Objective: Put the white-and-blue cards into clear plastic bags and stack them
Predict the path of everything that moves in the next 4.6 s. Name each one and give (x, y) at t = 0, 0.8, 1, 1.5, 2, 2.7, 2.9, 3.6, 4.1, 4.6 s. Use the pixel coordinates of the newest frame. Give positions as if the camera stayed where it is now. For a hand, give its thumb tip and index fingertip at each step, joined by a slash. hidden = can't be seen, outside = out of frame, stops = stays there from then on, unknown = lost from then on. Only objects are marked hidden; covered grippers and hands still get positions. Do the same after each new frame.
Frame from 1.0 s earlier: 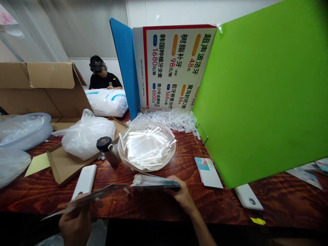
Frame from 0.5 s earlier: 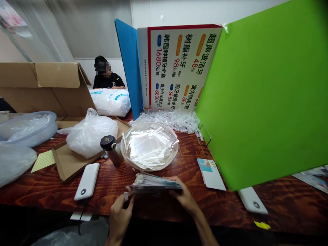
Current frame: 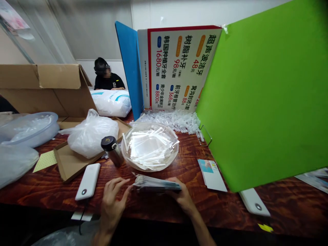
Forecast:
single card in clear plastic bag: (144, 189) (136, 183) (134, 184) (124, 186) (128, 189) (146, 190) (141, 188) hidden hidden hidden
left hand: (131, 189)/(130, 184) (119, 176)/(117, 175) (116, 177)/(115, 178) (104, 185)/(104, 186) (110, 197)/(108, 197) (117, 201)/(115, 192) (113, 196)/(111, 176) (138, 179)/(142, 172) (144, 175)/(143, 172) (144, 192)/(138, 176)
right hand: (165, 191)/(166, 183) (165, 190)/(166, 183) (165, 190)/(166, 183) (165, 189)/(166, 183) (165, 190)/(166, 183) (166, 190)/(166, 184) (167, 189)/(167, 181) (161, 190)/(176, 172) (175, 179)/(170, 171) (167, 187)/(166, 189)

